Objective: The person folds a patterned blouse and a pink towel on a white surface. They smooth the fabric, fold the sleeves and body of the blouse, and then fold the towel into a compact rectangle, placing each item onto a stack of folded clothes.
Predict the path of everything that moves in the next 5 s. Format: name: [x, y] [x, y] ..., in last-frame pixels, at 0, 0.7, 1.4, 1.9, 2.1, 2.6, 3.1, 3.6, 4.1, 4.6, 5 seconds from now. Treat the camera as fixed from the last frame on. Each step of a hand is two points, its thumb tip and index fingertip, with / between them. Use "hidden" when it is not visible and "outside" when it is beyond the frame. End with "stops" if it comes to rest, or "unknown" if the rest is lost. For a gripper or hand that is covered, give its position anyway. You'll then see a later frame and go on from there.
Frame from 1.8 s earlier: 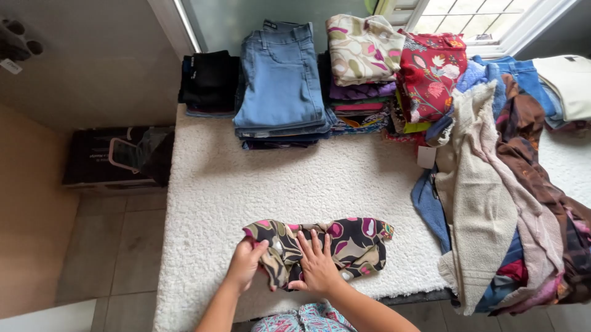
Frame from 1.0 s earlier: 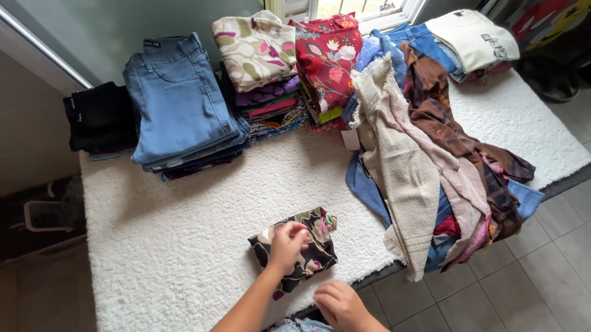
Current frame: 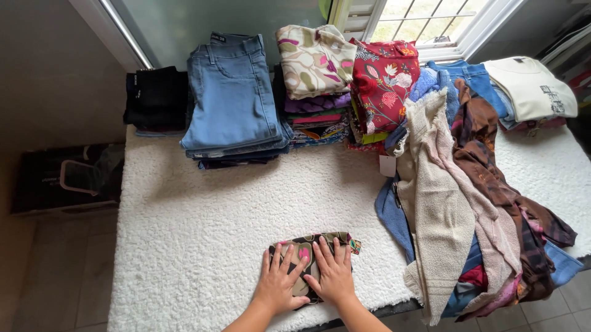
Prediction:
black floral-print blouse: [310, 266] [312, 268] [313, 264] [325, 151] [326, 85] [321, 59] stops
brown, pink and orange patterned blouse: [499, 189] [499, 189] [499, 189] [499, 189] [499, 189] [499, 189] [499, 189] [488, 150] [546, 153] [556, 272] [265, 301]
left hand: [309, 302]/[307, 257] [288, 290]/[263, 266] [293, 275]/[288, 262] [298, 160]/[293, 153] [301, 94]/[292, 90] [305, 64]/[291, 58] [322, 71]/[321, 55] [309, 201]/[308, 187] unknown
right hand: [303, 276]/[314, 244] [346, 271]/[364, 262] [332, 267]/[333, 260] [352, 149]/[349, 142] [355, 77]/[357, 75] [352, 61]/[360, 52] [442, 93]/[449, 86] [465, 171]/[471, 176] outside outside [373, 192]/[359, 185]

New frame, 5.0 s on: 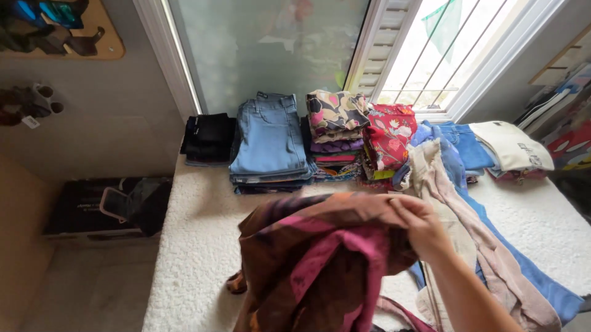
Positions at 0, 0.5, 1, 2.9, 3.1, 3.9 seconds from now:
brown, pink and orange patterned blouse: [319, 263] [318, 276] [308, 280] [439, 276] [455, 281] [291, 259]
left hand: [254, 287]/[272, 286] [237, 273]/[240, 273] [264, 277]/[265, 269] [388, 302]/[385, 299] [444, 314]/[446, 311] [254, 329]/[248, 319]
right hand: [390, 203]/[379, 198] [397, 230]/[390, 236] [304, 292]/[311, 273] unknown

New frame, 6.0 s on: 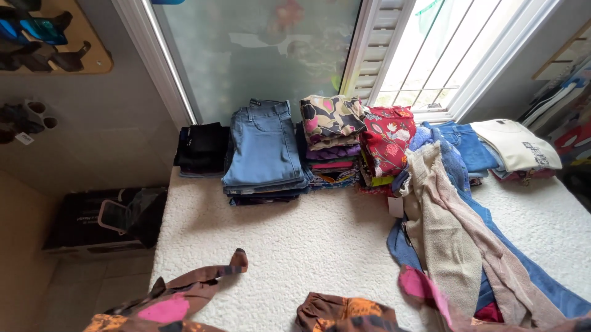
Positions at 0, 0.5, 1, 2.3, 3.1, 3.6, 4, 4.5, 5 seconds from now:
brown, pink and orange patterned blouse: hidden [286, 180] [301, 218] [308, 280] [301, 292] [304, 280] [288, 275] [301, 281] [302, 279]

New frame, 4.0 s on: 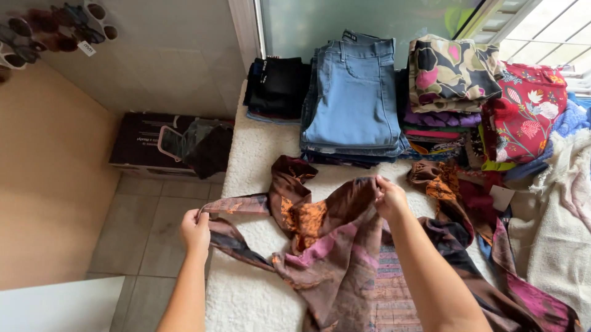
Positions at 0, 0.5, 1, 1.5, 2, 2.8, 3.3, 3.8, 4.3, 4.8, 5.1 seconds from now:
brown, pink and orange patterned blouse: [360, 267] [371, 273] [377, 276] [406, 280] [395, 282] [393, 296] [384, 282] [373, 272] [366, 250] [380, 251] [374, 259]
left hand: [206, 215]/[203, 213] [289, 268]/[280, 278] [210, 268]/[214, 272] outside [322, 290]/[312, 287] [262, 306]/[257, 320] [273, 277]/[267, 291] [284, 184]/[273, 193] [214, 179]/[204, 179] [290, 245]/[282, 251] [278, 261]/[277, 268]
right hand: [375, 177]/[380, 184] [343, 288]/[345, 280] [342, 331]/[342, 324] [407, 286]/[375, 296] [373, 286]/[378, 272] outside/[549, 272] [513, 305]/[528, 298] [343, 231]/[346, 226] [357, 185]/[361, 176] [350, 265]/[360, 265] [344, 290]/[342, 283]

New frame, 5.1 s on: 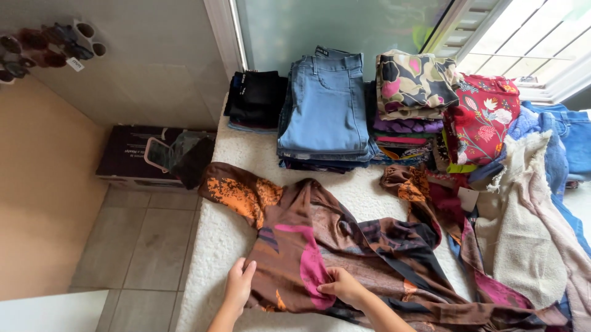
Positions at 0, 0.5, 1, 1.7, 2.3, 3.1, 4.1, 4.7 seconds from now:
brown, pink and orange patterned blouse: [346, 258] [342, 276] [342, 272] [327, 252] [329, 255] [336, 258] [346, 249] [346, 257]
left hand: [254, 263]/[253, 270] [262, 310]/[254, 316] [226, 224]/[235, 224] [150, 193]/[149, 193] [138, 222]/[110, 227] [260, 302]/[257, 294] [312, 321]/[312, 307] [310, 326]/[310, 325]
right hand: [317, 289]/[316, 283] [331, 319]/[344, 317] [296, 220]/[291, 226] [320, 188]/[324, 191] [326, 186]/[330, 184] [358, 214]/[357, 214] [368, 318]/[368, 313] [416, 330]/[412, 330]

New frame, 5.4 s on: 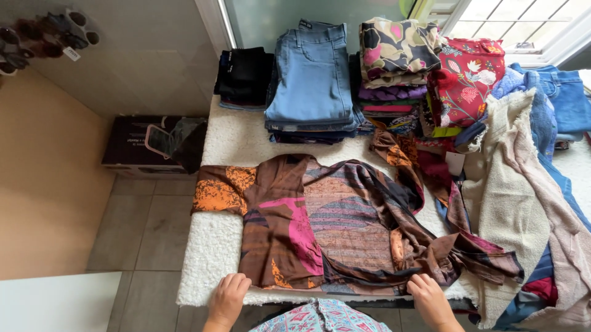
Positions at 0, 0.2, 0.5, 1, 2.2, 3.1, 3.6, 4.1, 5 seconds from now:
brown, pink and orange patterned blouse: [332, 225] [333, 224] [331, 228] [329, 226] [323, 216] [325, 203] [321, 198] [321, 200] [318, 191]
left hand: [244, 285]/[248, 283] [244, 291]/[248, 285] [251, 286]/[255, 277] [238, 284]/[242, 274] [249, 187]/[252, 179] [248, 165]/[241, 168] [290, 149]/[282, 148] [292, 148]/[285, 146] [268, 150]/[263, 153]
right hand: [415, 293]/[413, 294] [409, 296]/[402, 288] [331, 262]/[343, 263] [337, 264]/[349, 255] [340, 176]/[342, 170] [298, 154]/[295, 150] [328, 157]/[332, 149] [351, 154]/[354, 157] [272, 181]/[272, 159]

